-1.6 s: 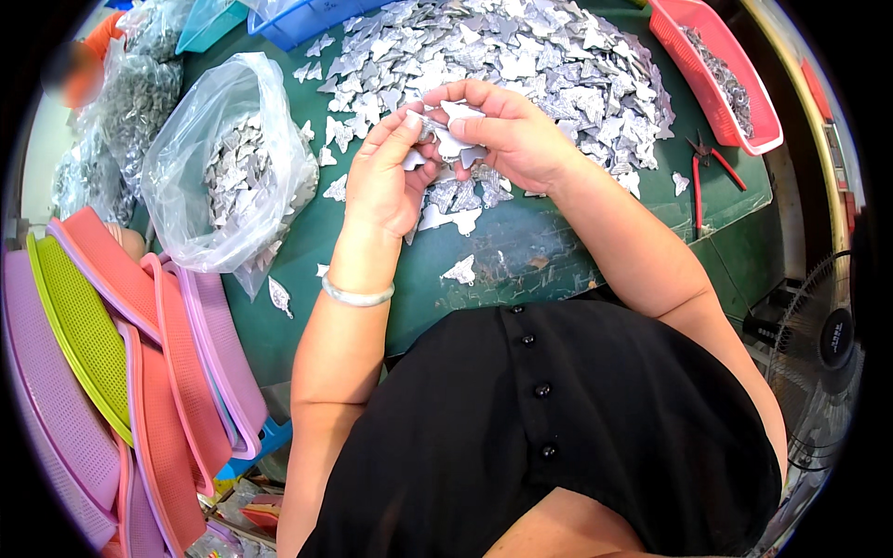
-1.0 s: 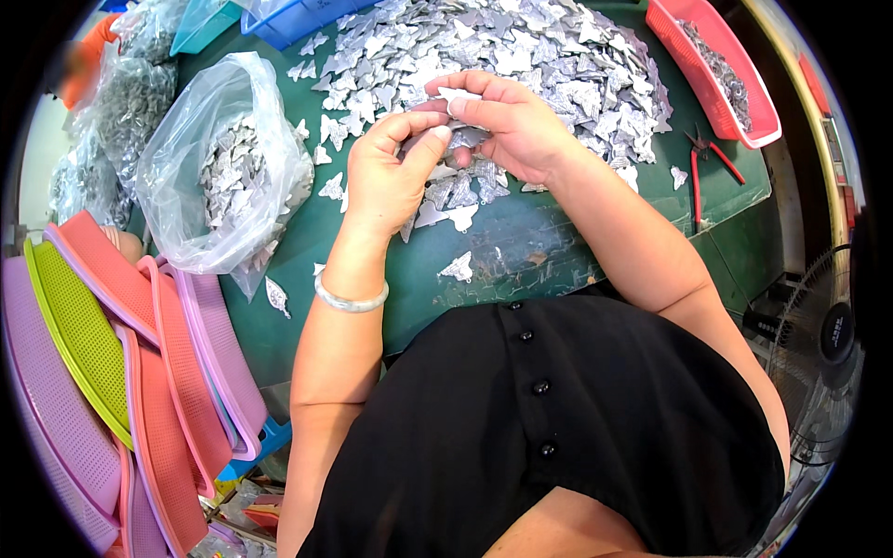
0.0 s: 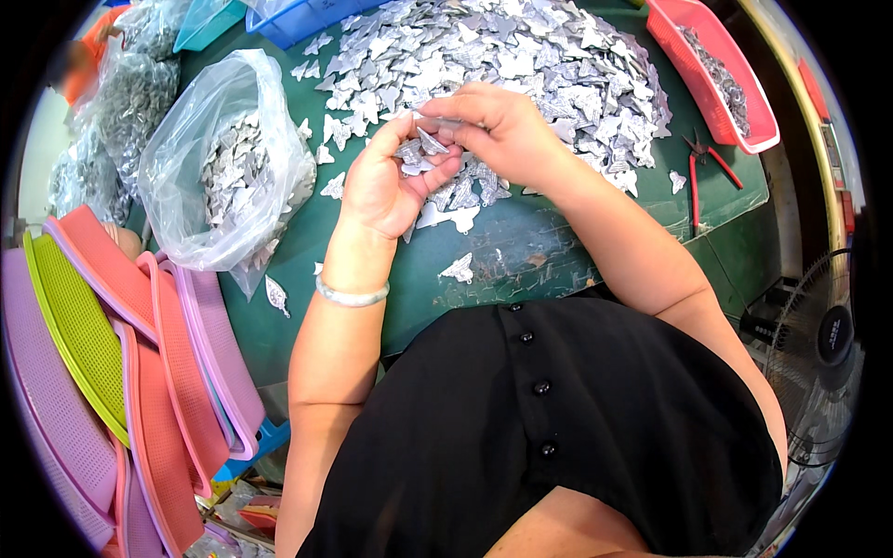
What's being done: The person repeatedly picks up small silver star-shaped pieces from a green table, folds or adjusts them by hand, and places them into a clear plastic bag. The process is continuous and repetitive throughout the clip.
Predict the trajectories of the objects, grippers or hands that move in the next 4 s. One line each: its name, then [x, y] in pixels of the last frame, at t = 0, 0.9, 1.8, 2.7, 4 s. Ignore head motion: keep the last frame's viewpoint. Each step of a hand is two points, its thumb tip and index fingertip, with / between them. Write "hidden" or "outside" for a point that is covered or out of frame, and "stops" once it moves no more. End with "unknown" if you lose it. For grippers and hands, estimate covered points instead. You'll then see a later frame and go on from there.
handful of silver butterfly-shaped pieces: [430, 139] [445, 134] [434, 142] [442, 143] [437, 157]
left hand: [404, 119]/[428, 121] [426, 123]/[436, 132] [408, 123]/[434, 121] [410, 124]/[433, 113] [403, 116]/[442, 107]
right hand: [452, 126]/[426, 97] [478, 109]/[443, 67] [474, 119]/[437, 62] [483, 117]/[443, 55] [471, 151]/[427, 134]

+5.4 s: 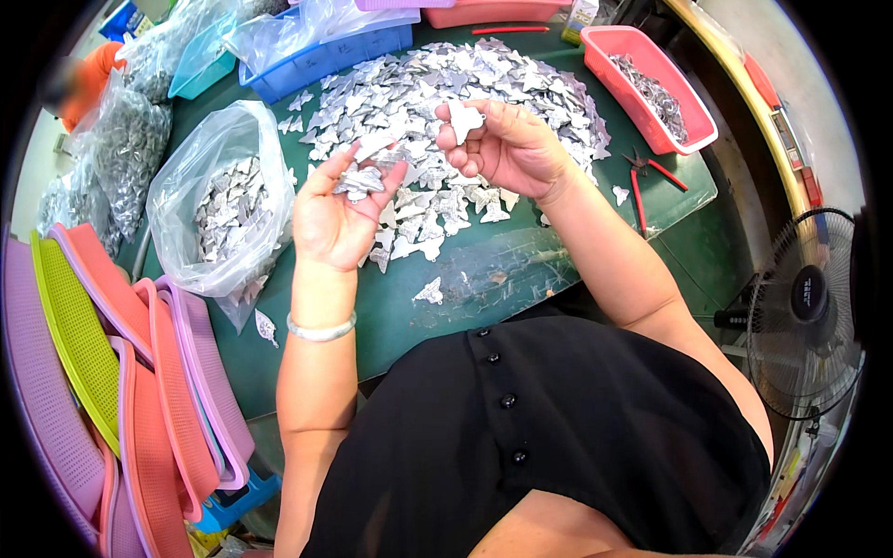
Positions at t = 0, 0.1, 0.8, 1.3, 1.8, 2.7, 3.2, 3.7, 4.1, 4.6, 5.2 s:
handful of silver butterfly-shaped pieces: [363, 172] [343, 167] hidden hidden hidden hidden hidden hidden hidden hidden hidden
silver butterfly-shaped piece: [463, 120] [464, 123] [460, 148] [437, 160] hidden hidden hidden hidden hidden hidden hidden
handful of silver butterfly-shaped pieces: hidden hidden hidden hidden hidden hidden hidden [429, 175] [417, 185] [426, 195] [431, 173]
left hand: [338, 157]/[366, 143] [312, 152]/[342, 134] [277, 169]/[269, 144] [435, 171]/[429, 158] [273, 163]/[263, 150] [383, 183]/[383, 175] [383, 182]/[382, 175] [378, 177]/[375, 160] [396, 196]/[395, 165] [372, 180]/[378, 174] [380, 179]/[398, 188]
right hand: [492, 102]/[445, 112] [494, 100]/[446, 114] [476, 119]/[440, 142] [449, 147]/[427, 175] [457, 147]/[447, 96] [404, 163]/[398, 128] [421, 110]/[420, 108] [429, 127]/[392, 151] [424, 199]/[390, 160] [428, 191]/[388, 164] [427, 155]/[409, 129]

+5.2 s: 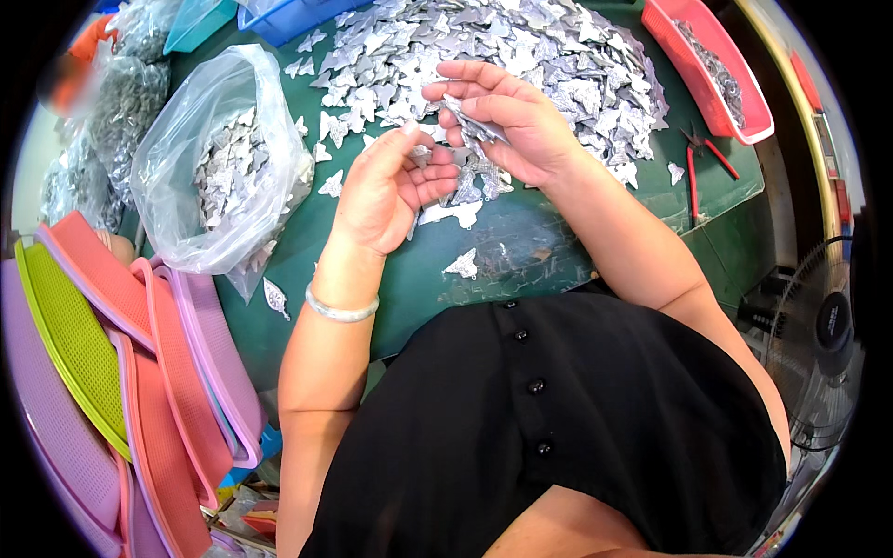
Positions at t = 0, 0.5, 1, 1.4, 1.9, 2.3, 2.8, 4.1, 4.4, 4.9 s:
handful of silver butterfly-shaped pieces: [472, 126] [456, 127] [459, 125] [459, 124] [461, 119] [459, 120] [459, 119] [456, 154] stops
left hand: [409, 130]/[430, 142] [438, 146]/[443, 134] [446, 146]/[447, 145] [437, 138]/[439, 136] [433, 137]/[440, 132] [434, 137]/[431, 134] [426, 137]/[426, 132] [442, 137]/[452, 141] [440, 137]/[445, 142] [426, 142]/[432, 134]
right hand: [468, 104]/[444, 72] [467, 100]/[450, 63] [461, 108]/[443, 66] [465, 105]/[444, 64] [471, 99]/[451, 57] [472, 96]/[453, 55] [477, 92]/[462, 51] [471, 98]/[442, 49] [465, 113]/[434, 55] [488, 76]/[456, 44]

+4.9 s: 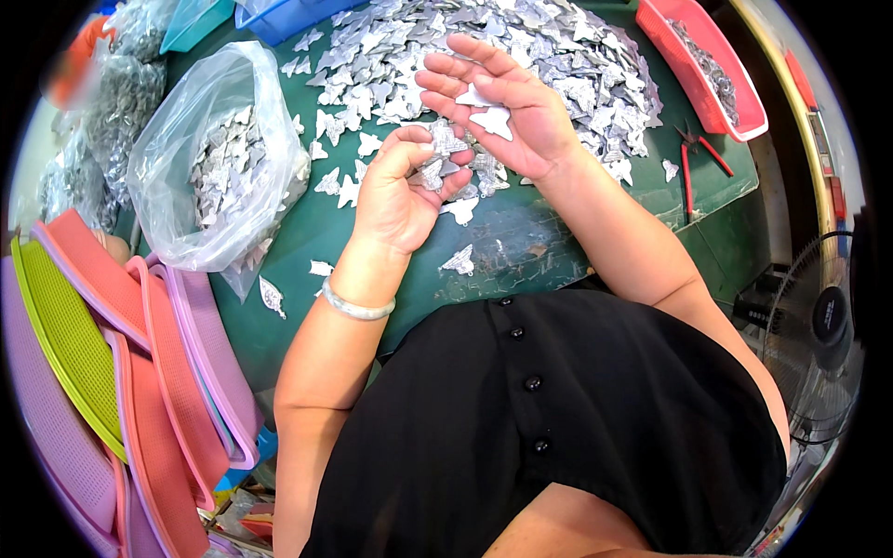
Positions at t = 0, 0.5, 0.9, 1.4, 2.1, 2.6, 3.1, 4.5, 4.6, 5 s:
left hand: [423, 139]/[429, 131] [439, 142]/[456, 129] [414, 130]/[443, 118] [410, 124]/[447, 114] [417, 131]/[434, 111] [198, 138]/[191, 116] [334, 114]/[318, 83] [393, 118]/[400, 117] [390, 119]/[392, 116] [400, 122]/[398, 120]
right hand: [484, 74]/[452, 42] [537, 39]/[446, 42] [544, 37]/[444, 42] [540, 86]/[408, 64] [550, 32]/[535, 15] [530, 59]/[545, 8] [549, 42]/[548, 30] [469, 131]/[429, 106] [461, 125]/[433, 107] [447, 126]/[447, 120]

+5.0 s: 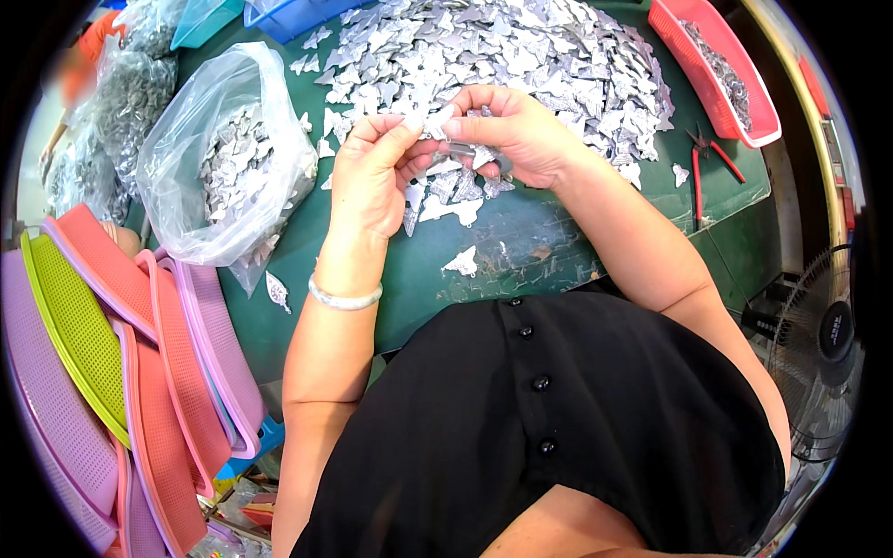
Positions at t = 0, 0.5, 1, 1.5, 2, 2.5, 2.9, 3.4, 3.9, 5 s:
handful of silver butterfly-shaped pieces: [469, 148] [474, 143] [476, 141] [475, 150] [474, 136] [478, 131] [468, 130] [459, 135] [454, 131] [450, 153]
left hand: [406, 122]/[404, 120] [379, 117]/[401, 111] [398, 114]/[419, 116] [465, 160]/[453, 130] [417, 127]/[418, 127] [457, 145]/[451, 154] [433, 134]/[445, 132] [441, 133]/[440, 143] [434, 126]/[444, 132] [428, 132]/[443, 126]
right hand: [451, 126]/[452, 121] [459, 114]/[461, 112] [468, 81]/[429, 114] [482, 71]/[429, 113] [491, 60]/[438, 98] [509, 55]/[449, 79] [517, 49]/[453, 75] [464, 95]/[437, 98] [465, 110]/[451, 86] [497, 64]/[463, 72]

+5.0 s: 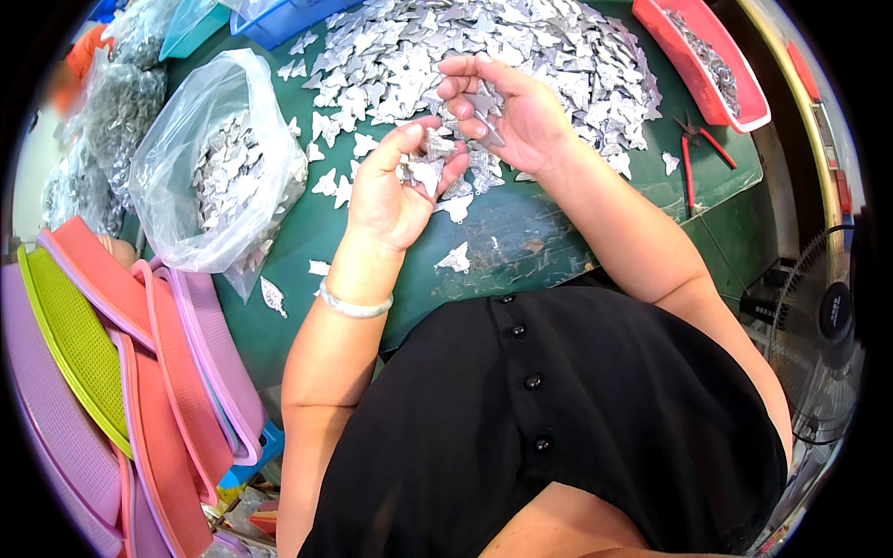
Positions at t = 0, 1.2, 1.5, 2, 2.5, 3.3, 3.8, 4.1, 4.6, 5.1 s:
handful of silver butterfly-shaped pieces: [438, 151] [447, 148] [441, 151] [438, 166] [435, 164] [431, 176] [377, 144] [165, 138] hidden hidden
left hand: [415, 132]/[430, 125] [434, 139]/[458, 135] [421, 128]/[454, 130] [426, 137]/[444, 128] [410, 125]/[447, 123] [407, 125]/[437, 108] [359, 113]/[358, 92] [151, 111]/[146, 99] [331, 98]/[324, 73] [417, 126]/[412, 111]
right hand: [481, 61]/[448, 70] [476, 93]/[439, 58] [472, 92]/[432, 62] [476, 94]/[428, 51] [482, 53]/[422, 56] [431, 146]/[388, 107] [449, 132]/[432, 50] [461, 128]/[449, 51] [468, 120]/[447, 76] [460, 100]/[448, 71]

